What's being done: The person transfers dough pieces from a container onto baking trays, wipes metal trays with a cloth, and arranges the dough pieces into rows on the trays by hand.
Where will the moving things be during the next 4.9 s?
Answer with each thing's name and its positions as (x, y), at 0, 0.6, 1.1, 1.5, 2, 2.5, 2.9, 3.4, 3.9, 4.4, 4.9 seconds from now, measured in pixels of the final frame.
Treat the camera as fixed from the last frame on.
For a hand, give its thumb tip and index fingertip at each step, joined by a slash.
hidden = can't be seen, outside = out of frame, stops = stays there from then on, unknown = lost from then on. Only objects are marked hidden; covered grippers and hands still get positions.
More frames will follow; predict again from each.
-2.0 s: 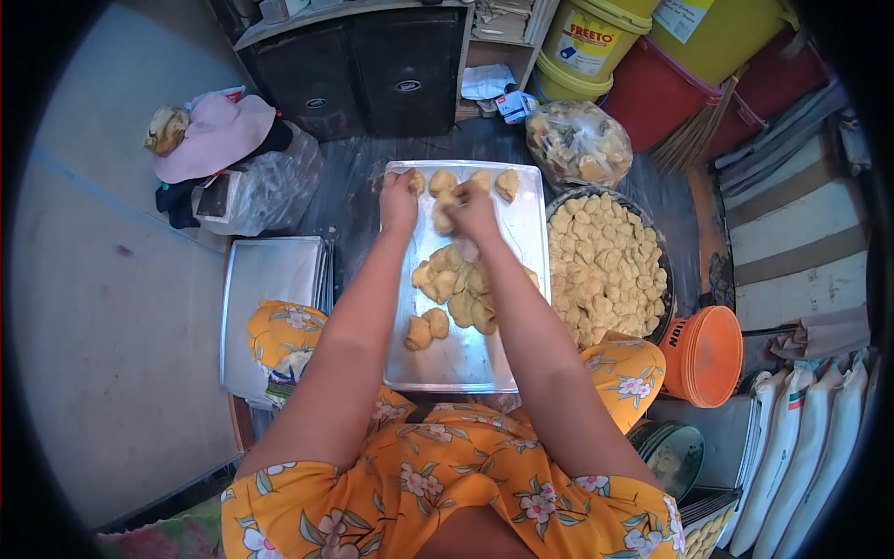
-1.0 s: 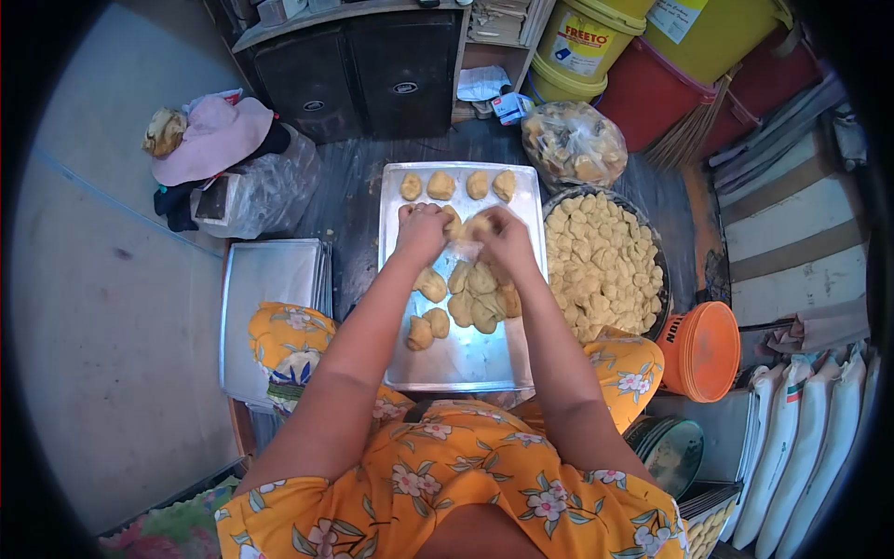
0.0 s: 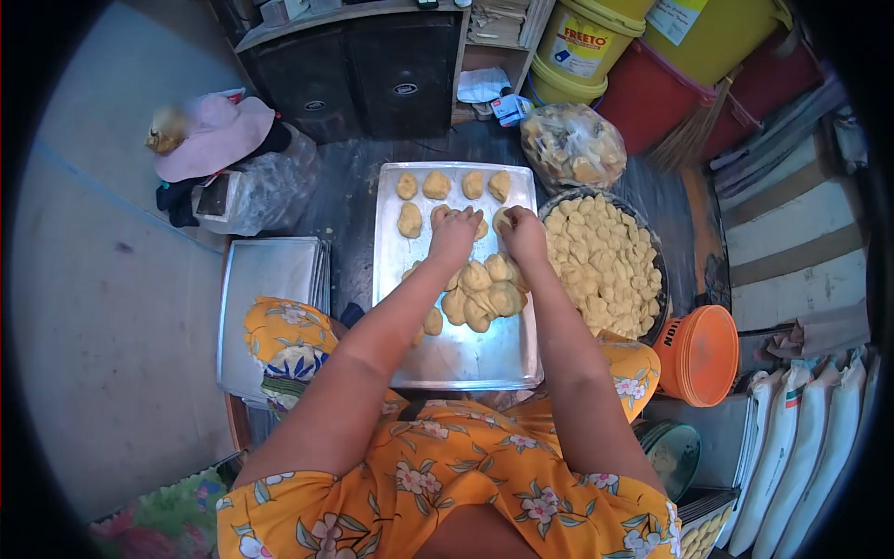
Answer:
dough piece: hidden (445, 305) (408, 256) stops
dough piece: hidden (496, 304) (445, 271) (449, 267) stops
dough piece: hidden hidden hidden hidden hidden (433, 310) (396, 300) stops
dough piece: hidden hidden hidden hidden hidden (496, 325) (468, 313) (481, 304) stops
dough piece: hidden hidden hidden hidden hidden hidden hidden (504, 332) (512, 312) stops
left hand: (469, 227)/(479, 213) (442, 311)/(442, 293) (405, 261)/(407, 248) (446, 278)/(455, 259) (476, 279)/(483, 258) (432, 310)/(426, 303) (437, 319)/(449, 300) (443, 314)/(451, 304) (471, 278)/(476, 253) (447, 305)/(445, 279) (470, 355)/(467, 339)
right hand: (502, 224)/(510, 210) (488, 313)/(492, 298) (416, 329)/(412, 306) (485, 281)/(493, 261) (500, 271)/(514, 258) (501, 323)/(505, 309) (465, 327)/(464, 298) (507, 340)/(513, 326) (496, 269)/(510, 249) (506, 317)/(507, 299) (503, 319)/(510, 301)

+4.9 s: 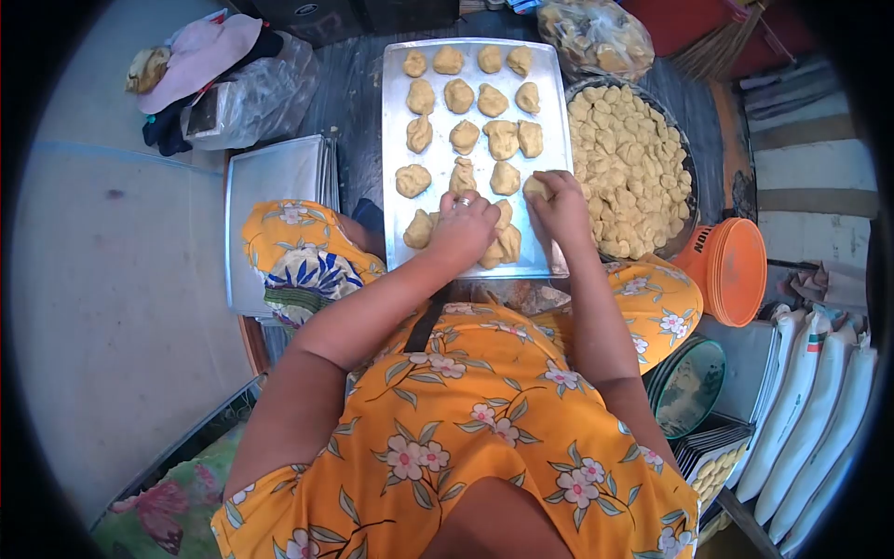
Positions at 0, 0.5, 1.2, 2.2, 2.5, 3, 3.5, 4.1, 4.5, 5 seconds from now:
dough piece: hidden (441, 228) (441, 228) (441, 228) (460, 234) stops
dough piece: hidden hidden (552, 249) (537, 226) stops
left hand: (496, 238)/(492, 220) (419, 184)/(409, 163) (442, 257)/(452, 224) (423, 236)/(424, 210) (429, 242)/(426, 220) (454, 248)/(465, 223) (458, 243)/(462, 214) (459, 238)/(462, 212) (497, 221)/(506, 197) (515, 166)/(518, 155)
right hand: (532, 197)/(538, 177) (468, 200)/(466, 171) (553, 258)/(546, 237) (471, 247)/(470, 217) (467, 246)/(452, 225) (487, 271)/(473, 244) (519, 293)/(516, 286) (511, 289)/(509, 281) (572, 263)/(566, 255) (529, 189)/(534, 167)

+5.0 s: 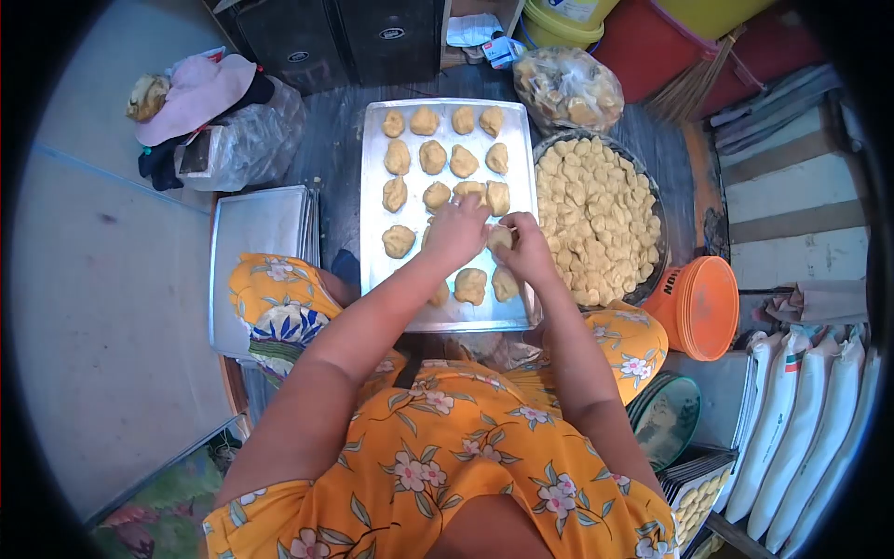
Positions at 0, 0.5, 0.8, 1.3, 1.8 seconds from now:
left hand: (483, 227)/(486, 216) (464, 216)/(472, 196) (383, 213)/(382, 196) (387, 223)/(387, 202) (449, 250)/(445, 213)
right hand: (496, 248)/(501, 226) (499, 205)/(504, 184) (465, 200)/(473, 180) (438, 202)/(434, 182) (467, 210)/(479, 178)

